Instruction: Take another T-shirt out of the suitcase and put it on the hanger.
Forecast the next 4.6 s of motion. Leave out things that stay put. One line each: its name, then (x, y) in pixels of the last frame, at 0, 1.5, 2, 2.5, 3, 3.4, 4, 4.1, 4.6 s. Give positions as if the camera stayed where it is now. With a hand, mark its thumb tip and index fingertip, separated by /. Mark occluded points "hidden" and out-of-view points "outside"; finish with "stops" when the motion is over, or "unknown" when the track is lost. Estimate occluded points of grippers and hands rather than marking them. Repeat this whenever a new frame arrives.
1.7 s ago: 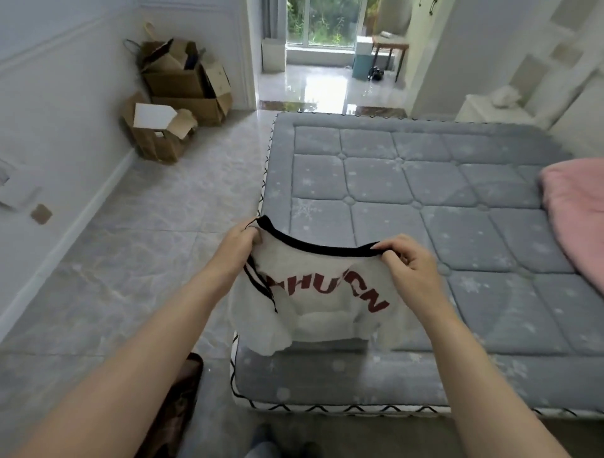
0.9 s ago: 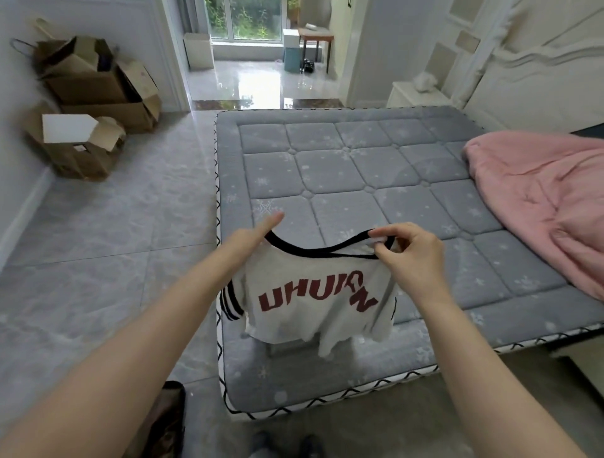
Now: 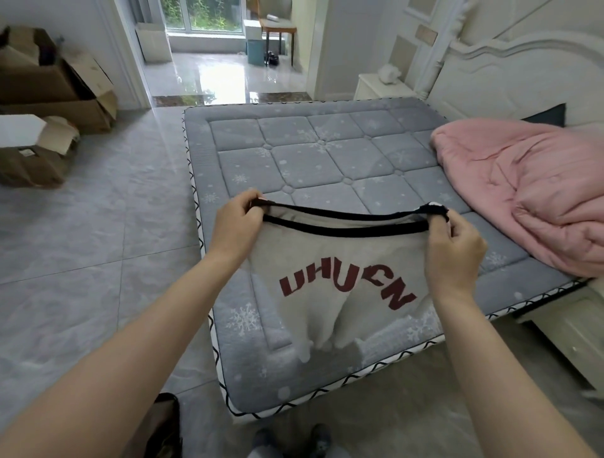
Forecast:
white T-shirt with red lettering: (340, 283) (358, 289) (347, 279) (349, 278) (342, 277) (327, 289) (310, 273) (304, 266) (307, 239)
blue hanger: hidden (349, 252) (342, 265) (341, 255) (345, 253) (354, 260) (359, 214) (359, 211) (328, 205)
left hand: (258, 211)/(268, 212) (331, 247)/(330, 243) (331, 259)/(334, 253) (322, 260)/(324, 254) (296, 243)/(300, 241) (284, 241)/(281, 241) (265, 193)/(267, 199) (259, 184)/(257, 190) (316, 169)/(315, 176)
right hand: (435, 215)/(432, 240) (375, 261)/(370, 261) (362, 258)/(356, 253) (348, 250)/(350, 252) (347, 248)/(355, 263) (361, 247)/(360, 260) (359, 198)/(354, 206) (359, 197)/(357, 205) (333, 190)/(330, 200)

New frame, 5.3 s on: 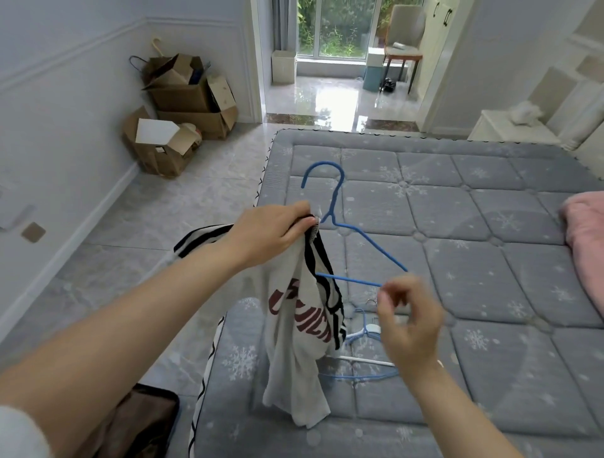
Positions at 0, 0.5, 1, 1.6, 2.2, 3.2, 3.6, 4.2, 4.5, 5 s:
white T-shirt with red lettering: (288, 316) (292, 314) (311, 322) (321, 325) (307, 311) (278, 320) (252, 342) (238, 352) (254, 334) (285, 396)
blue hanger: (323, 246) (333, 253) (302, 245) (308, 258) (304, 236) (284, 225) (261, 243) (243, 234) (227, 190) (198, 256)
left hand: (313, 218)/(298, 224) (321, 220)/(305, 227) (295, 227)/(289, 235) (299, 248)/(280, 252) (276, 225)/(283, 216) (233, 203)/(257, 196) (208, 226)/(225, 224) (200, 229)/(197, 244) (171, 180)/(154, 211) (117, 274)/(112, 271)
right hand: (381, 290)/(380, 299) (339, 288)/(341, 291) (395, 283)/(413, 295) (385, 272)/(388, 273) (368, 245)/(369, 250) (357, 223)/(344, 224) (337, 235)/(325, 238) (330, 231)/(316, 235) (389, 196)/(380, 216) (346, 233)/(350, 239)

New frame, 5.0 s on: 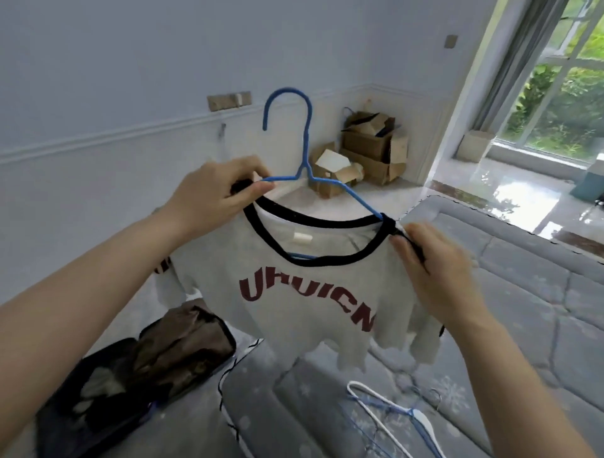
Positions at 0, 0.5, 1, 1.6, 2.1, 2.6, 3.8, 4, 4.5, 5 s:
white T-shirt with red lettering: (302, 302) outside hidden hidden hidden hidden hidden hidden hidden hidden
blue hanger: (304, 198) (35, 242) hidden hidden hidden hidden hidden hidden hidden hidden
left hand: (271, 180)/(268, 183) outside unknown
right hand: (397, 237)/(401, 247) (224, 227)/(230, 242) unknown

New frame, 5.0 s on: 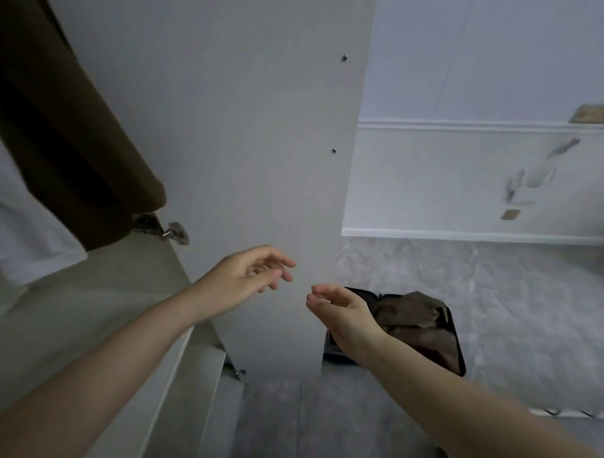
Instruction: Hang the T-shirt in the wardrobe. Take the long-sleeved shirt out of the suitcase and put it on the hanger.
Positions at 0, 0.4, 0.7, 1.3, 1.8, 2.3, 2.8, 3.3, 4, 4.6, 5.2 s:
beige and black long-sleeved shirt: hidden (339, 333) (339, 333) (339, 333) (339, 333) (339, 333) (339, 333) (341, 324) (380, 306) (430, 284) (530, 295)
left hand: (277, 270)/(293, 265) (413, 280)/(425, 278) (436, 276)/(447, 275) (397, 256)/(403, 258) (356, 279)/(358, 281) (352, 315)/(350, 313) (344, 330)/(342, 330) (345, 326)/(346, 330) (377, 288)/(373, 286) (416, 267)/(412, 260) (467, 248)/(471, 249)
right hand: (309, 305)/(311, 295) (436, 307)/(437, 295) (480, 300)/(476, 283) (451, 256)/(447, 249) (408, 274)/(404, 268) (372, 317)/(368, 318) (351, 336)/(344, 334) (351, 323)/(352, 323) (395, 282)/(392, 278) (455, 229)/(448, 229) (585, 216)/(596, 213)

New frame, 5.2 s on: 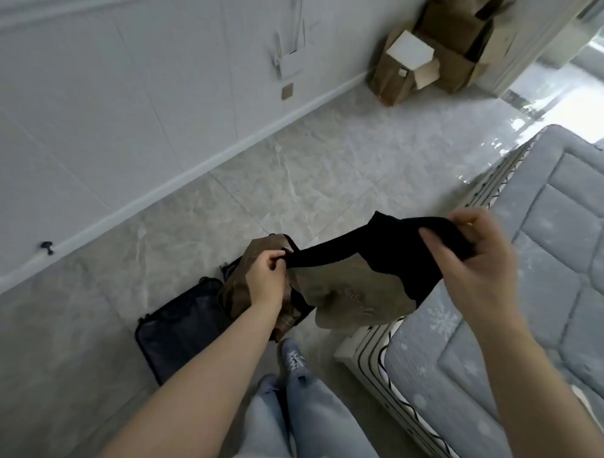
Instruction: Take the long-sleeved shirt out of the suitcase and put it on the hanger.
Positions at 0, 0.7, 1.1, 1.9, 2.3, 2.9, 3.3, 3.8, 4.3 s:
blue hanger: hidden hidden (571, 405) (571, 405) (571, 405) (571, 405) (571, 405) (579, 420) outside
beige and black long-sleeved shirt: (368, 279) (502, 364) (542, 431) outside (546, 435) (516, 429) (494, 423) (492, 420) (502, 423)
left hand: (279, 259)/(285, 254) (472, 244)/(502, 240) outside outside outside outside outside (583, 413)/(591, 418) (601, 397)/outside
right hand: (426, 230)/(443, 224) outside outside outside outside outside outside/(599, 438) (588, 415)/(585, 416) outside

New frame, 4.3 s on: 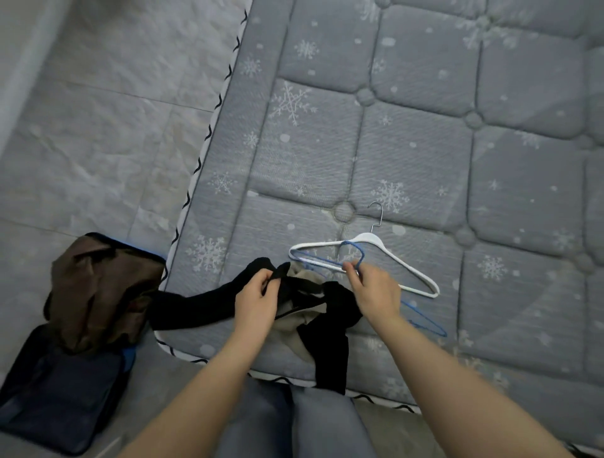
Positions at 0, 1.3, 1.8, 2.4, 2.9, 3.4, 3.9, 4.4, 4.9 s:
blue hanger: (359, 285) (260, 322) (247, 254) (230, 317) (141, 296) (139, 333) (144, 334) (207, 340) outside
beige and black long-sleeved shirt: (297, 312) (221, 368) (192, 383) (201, 356) (211, 366) (211, 388) (206, 380) (174, 426) outside
left hand: (277, 276)/(281, 285) (225, 287)/(250, 269) (194, 242)/(165, 257) (149, 292)/(93, 338) (60, 285)/(42, 336) (51, 336)/(17, 375) (54, 349)/(13, 349) (145, 343)/(108, 340) outside
right hand: (347, 261)/(349, 268) (245, 286)/(244, 306) (354, 278)/(362, 291) (292, 282)/(313, 281) (386, 263)/(386, 268) (387, 247)/(365, 266) (400, 251)/(403, 260) (294, 260)/(305, 289) (186, 314)/(209, 312)

